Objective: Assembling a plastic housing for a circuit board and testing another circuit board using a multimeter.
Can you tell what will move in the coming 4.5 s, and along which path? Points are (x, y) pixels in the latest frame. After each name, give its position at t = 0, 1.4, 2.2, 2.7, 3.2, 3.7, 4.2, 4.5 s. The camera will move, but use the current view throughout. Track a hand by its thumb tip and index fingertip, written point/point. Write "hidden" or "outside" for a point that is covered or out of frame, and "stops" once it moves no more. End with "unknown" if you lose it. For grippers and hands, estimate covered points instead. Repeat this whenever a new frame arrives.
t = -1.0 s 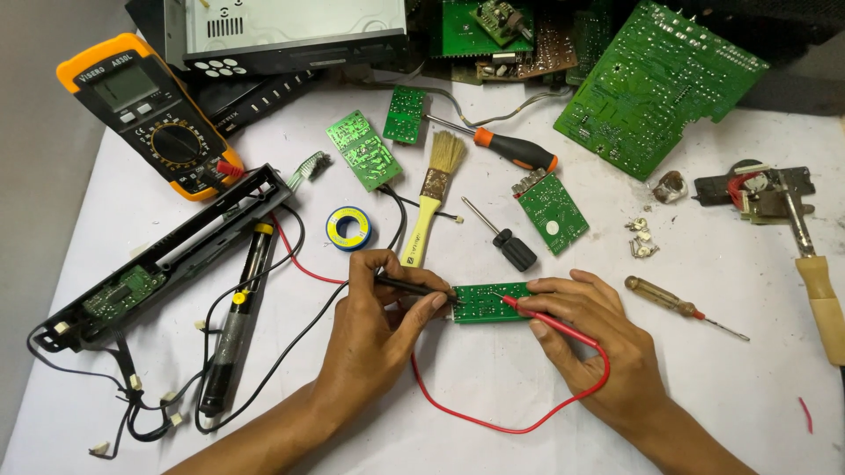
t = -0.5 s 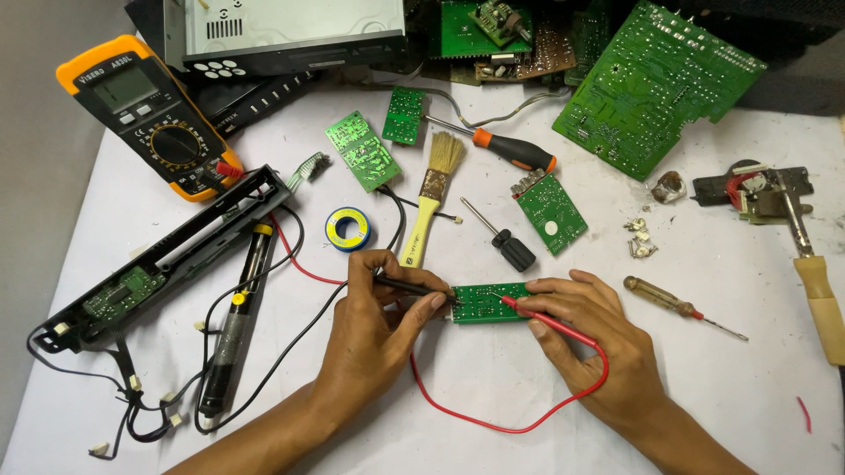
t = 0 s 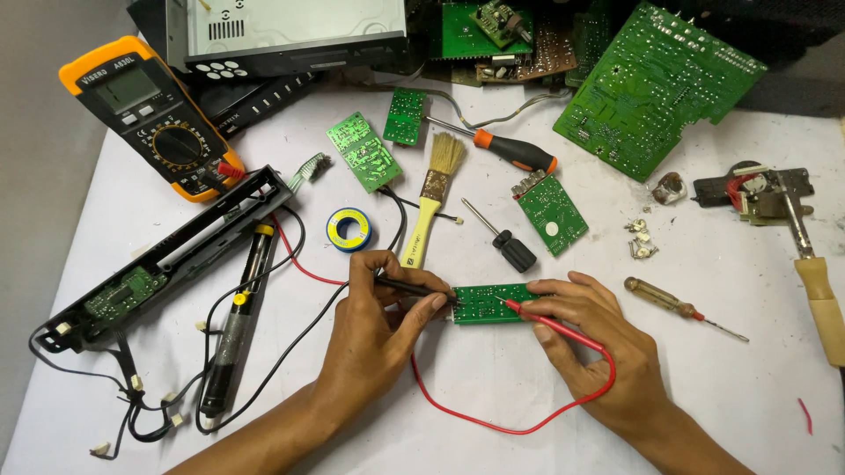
red multimeter probe: (549, 323) (550, 333) (554, 325) (589, 316) stops
right hand: (538, 324)/(526, 310) (538, 331)/(526, 321) (547, 324)/(535, 312) (580, 310)/(569, 302) (579, 307)/(570, 304) (578, 306)/(567, 303) (578, 308)/(568, 304) (572, 312)/(563, 305)

